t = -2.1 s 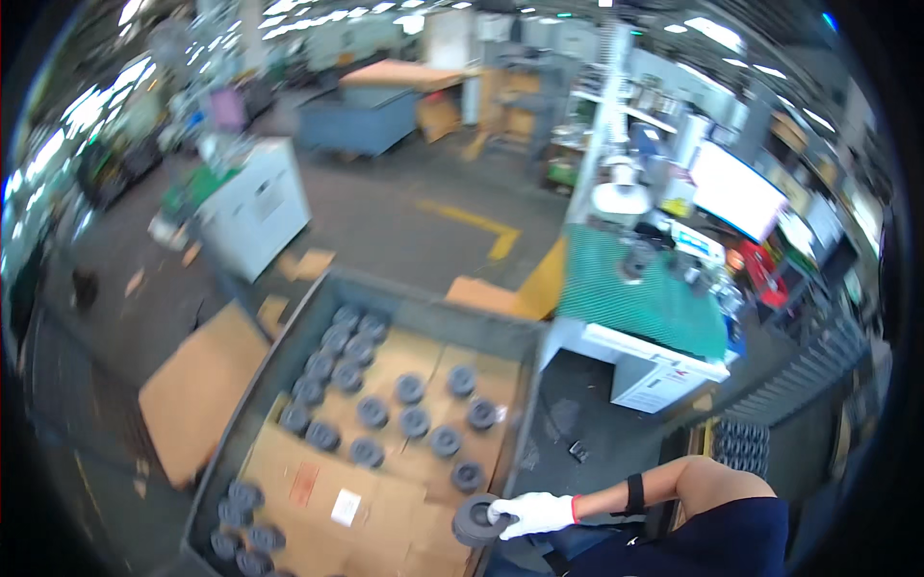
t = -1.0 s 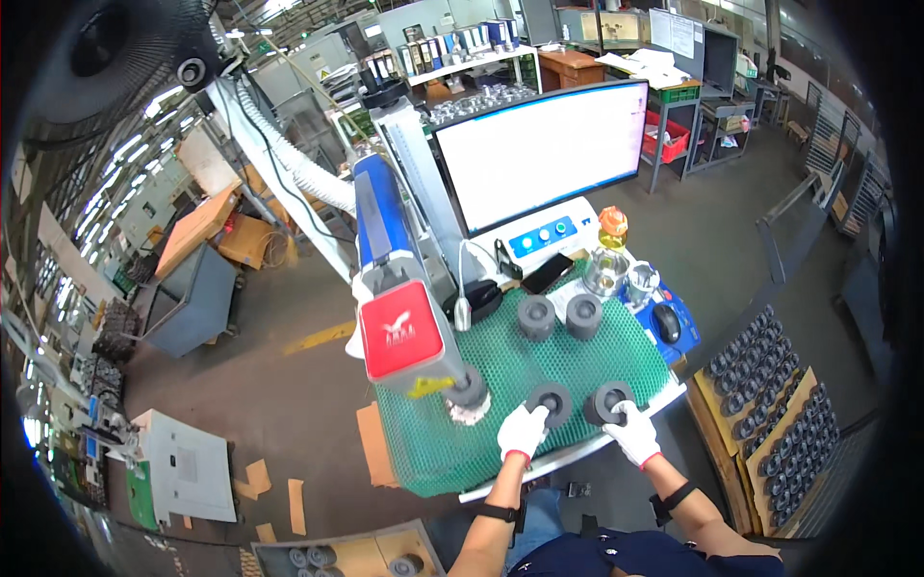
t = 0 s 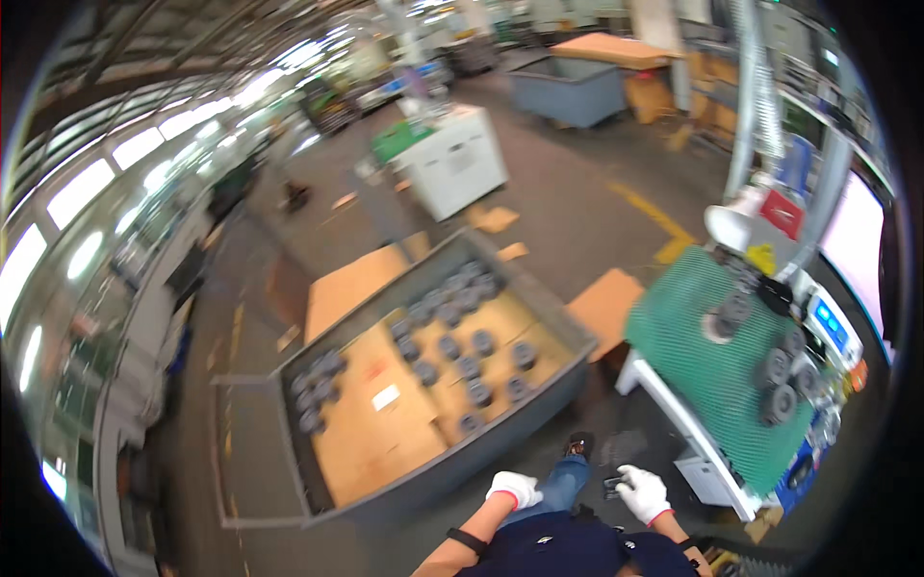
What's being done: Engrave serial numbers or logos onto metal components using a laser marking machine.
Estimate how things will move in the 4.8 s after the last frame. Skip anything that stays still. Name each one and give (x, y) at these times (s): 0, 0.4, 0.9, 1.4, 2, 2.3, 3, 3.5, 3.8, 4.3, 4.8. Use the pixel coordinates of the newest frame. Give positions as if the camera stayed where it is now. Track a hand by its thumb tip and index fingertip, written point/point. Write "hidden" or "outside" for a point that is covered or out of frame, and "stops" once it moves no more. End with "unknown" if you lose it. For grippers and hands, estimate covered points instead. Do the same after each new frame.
dark gray metal piston: (312, 421) (312, 421) (312, 421) (323, 424) (367, 461) stops
dark gray metal piston: (326, 389) (326, 389) (326, 389) (326, 389) (337, 396) (366, 425) (414, 437) (615, 520) (664, 542) (716, 508) (808, 418)
dark gray metal piston: (308, 402) (308, 402) (308, 402) (308, 402) (308, 402) (307, 401) (390, 427) (510, 449) (666, 409) (733, 381) (736, 367)
left hand: (541, 496)/(531, 484) (493, 503)/(487, 488) (343, 443)/(327, 443) (337, 426)/(318, 422) (378, 464)/(373, 453) (324, 404)/(304, 403) (351, 411)/(348, 404) (511, 441)/(516, 429) (659, 430)/(675, 378) (719, 397)/(748, 377) (714, 379)/(720, 348)
right hand: (619, 486)/(622, 472) (544, 487)/(543, 469) (387, 434)/(390, 424) (347, 413)/(348, 400) (352, 411)/(357, 401) (385, 445)/(396, 436) (418, 469)/(437, 461) (583, 534)/(605, 531) (626, 551)/(639, 554) (674, 520)/(680, 531) (779, 440)/(789, 441)

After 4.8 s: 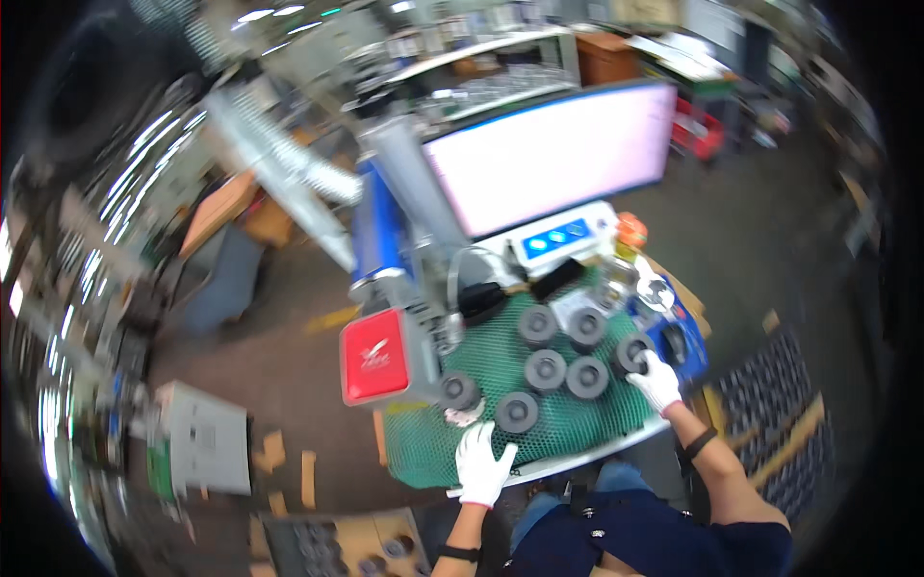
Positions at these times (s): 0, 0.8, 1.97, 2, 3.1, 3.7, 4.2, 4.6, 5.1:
dark gray metal piston: outside outside outside outside outside (370, 517) (356, 536) stops
left hand: (515, 447)/(490, 425) outside outside outside outside outside outside stops
right hand: (629, 378)/(639, 361) (578, 518)/(562, 517) outside outside outside (379, 520)/(379, 506) outside outside outside

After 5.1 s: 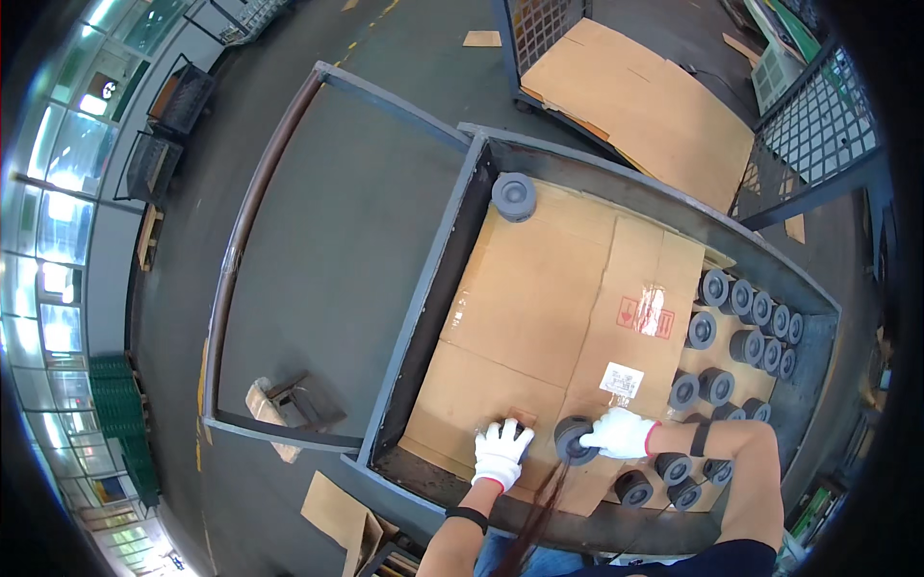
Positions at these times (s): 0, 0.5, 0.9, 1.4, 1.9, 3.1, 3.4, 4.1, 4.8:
dark gray metal piston: (514, 196) (514, 196) (555, 303) (645, 521) outside outside outside outside outside
left hand: (515, 457)/(529, 432) (518, 459)/(530, 435) (519, 457)/(529, 433) (526, 448)/(529, 411) outside outside outside outside/(751, 559) outside/(730, 559)
right hand: (599, 451)/(590, 442) (516, 234)/(521, 208) (560, 330)/(572, 314) (628, 542)/(653, 523) outside outside outside outside outside

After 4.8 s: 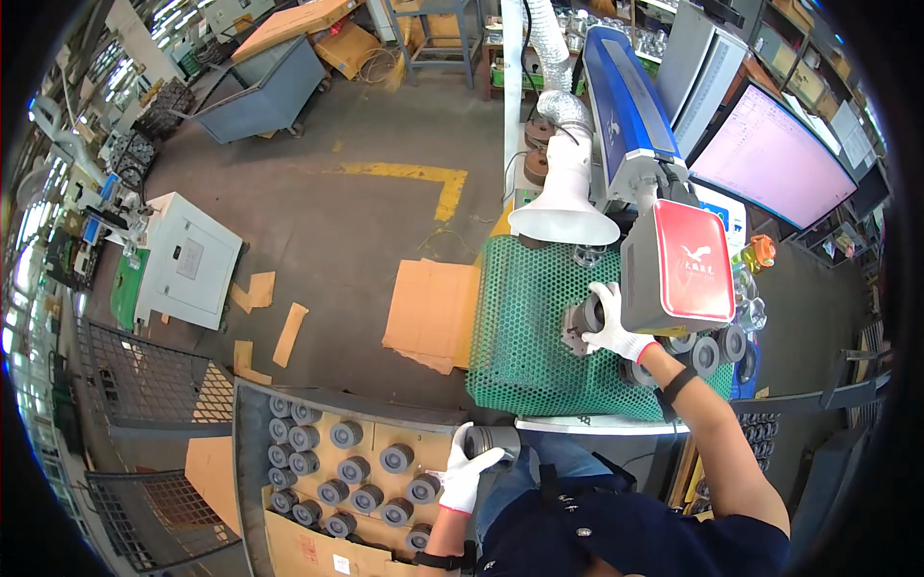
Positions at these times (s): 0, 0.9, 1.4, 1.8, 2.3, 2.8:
dark gray metal piston: (491, 443) (479, 437) (476, 443) (517, 455) (517, 377) (538, 282)
left hand: (501, 452)/(473, 426) (503, 450)/(454, 402) (503, 455)/(445, 403) (514, 451)/(501, 420) (471, 451)/(468, 432) (497, 430)/(493, 417)
right hand: (585, 340)/(593, 289) (588, 347)/(605, 307) (575, 432)/(577, 407) (554, 477)/(533, 448) (513, 389)/(517, 377) (526, 404)/(523, 384)

